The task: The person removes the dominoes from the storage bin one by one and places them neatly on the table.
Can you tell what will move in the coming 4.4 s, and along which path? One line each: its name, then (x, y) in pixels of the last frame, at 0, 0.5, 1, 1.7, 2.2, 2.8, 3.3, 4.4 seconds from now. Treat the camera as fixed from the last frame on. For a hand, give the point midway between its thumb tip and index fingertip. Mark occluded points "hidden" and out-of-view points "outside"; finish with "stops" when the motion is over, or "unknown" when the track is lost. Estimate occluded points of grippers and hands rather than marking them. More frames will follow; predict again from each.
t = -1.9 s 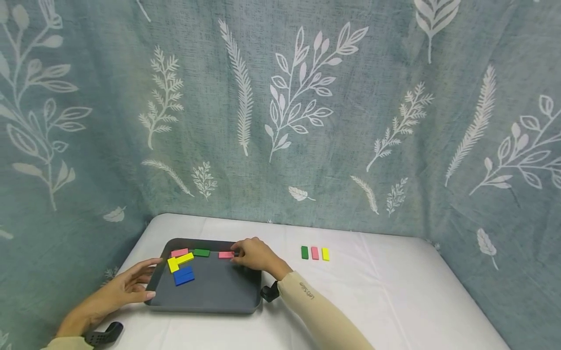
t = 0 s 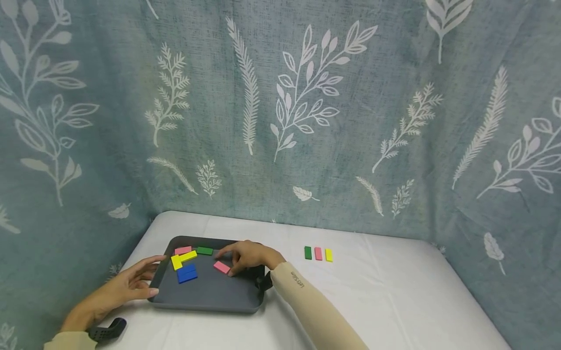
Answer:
pink domino: (222, 266) (223, 266) (221, 259) (246, 247) (280, 245) (309, 249) (324, 254) (343, 257)
right hand: (231, 263) (232, 264) (231, 258) (254, 247) (287, 245) (315, 249) (330, 253) (346, 254)

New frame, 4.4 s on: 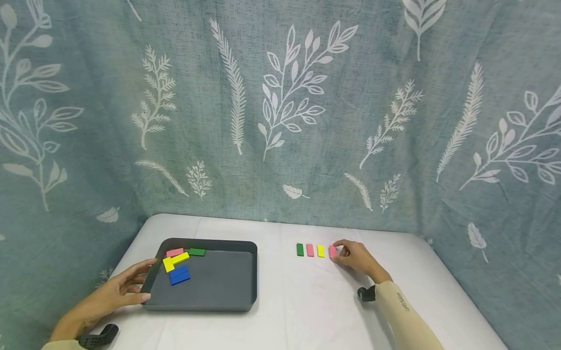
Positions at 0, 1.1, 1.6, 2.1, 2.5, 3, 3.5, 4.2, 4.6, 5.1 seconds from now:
blue domino: (179, 272) (179, 272) (179, 272) (179, 272) (179, 272) (179, 272) (179, 272) (179, 272) (179, 272) (201, 260)
blue domino: (181, 278) (181, 278) (181, 278) (181, 278) (181, 278) (181, 278) (181, 278) (181, 278) (181, 278) (193, 265)
right hand: (337, 250) (332, 243) (307, 235) (274, 234) (253, 235) (228, 238) (212, 247) (195, 263) (193, 268) (211, 261)

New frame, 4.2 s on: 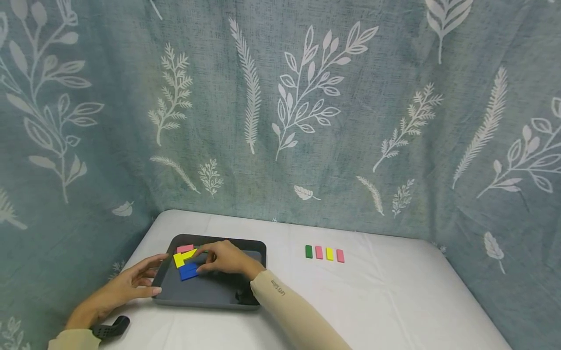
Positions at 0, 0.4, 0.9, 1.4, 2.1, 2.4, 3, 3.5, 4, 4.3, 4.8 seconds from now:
blue domino: (188, 268) (188, 268) (210, 257) (210, 261) (213, 265) (216, 260) (227, 249) (244, 247) (266, 247) (276, 246) (298, 248)
blue domino: (189, 275) (189, 275) (203, 262) stops
right hand: (206, 261) (203, 265) (221, 258) (220, 260) (223, 261) (226, 258) (235, 248) (252, 246) (273, 246) (283, 245) (304, 247)

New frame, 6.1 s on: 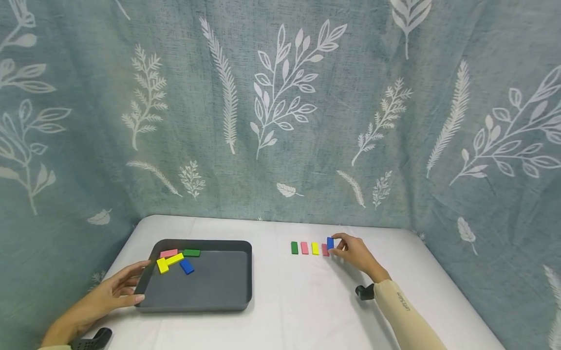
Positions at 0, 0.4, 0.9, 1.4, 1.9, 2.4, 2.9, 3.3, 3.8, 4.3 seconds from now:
right hand: (335, 242) (341, 244) (341, 247) (339, 248) (335, 241) (312, 234) (281, 230) (255, 232) (230, 234) (217, 240)

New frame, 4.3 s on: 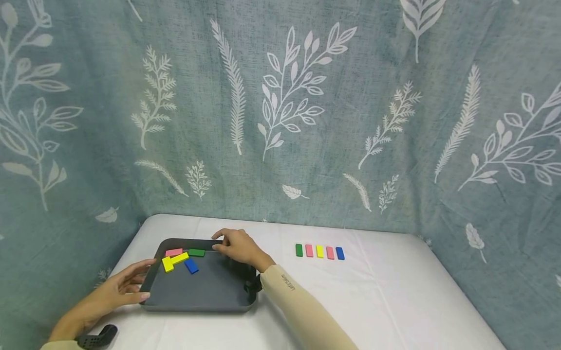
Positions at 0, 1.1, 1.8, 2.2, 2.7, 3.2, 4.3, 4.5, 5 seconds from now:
green domino: (196, 253) (197, 258) (198, 260) (199, 260) (210, 252) (218, 247) (258, 249) (266, 250) (284, 255)
right hand: (222, 241) (213, 258) (208, 257) (210, 258) (220, 251) (227, 246) (266, 248) (274, 249) (291, 254)

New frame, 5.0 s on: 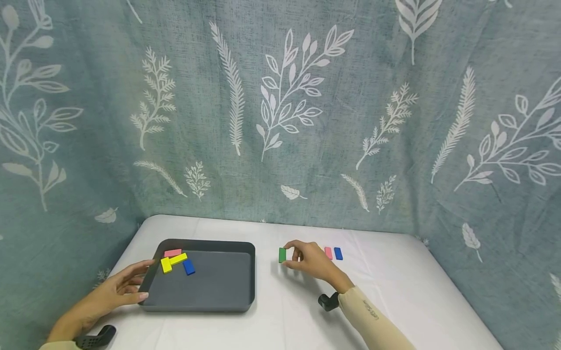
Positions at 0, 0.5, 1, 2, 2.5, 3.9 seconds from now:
green domino: (282, 255) (297, 263) stops
right hand: (289, 254) (304, 261) (307, 263) (303, 257) (281, 249) (219, 249)

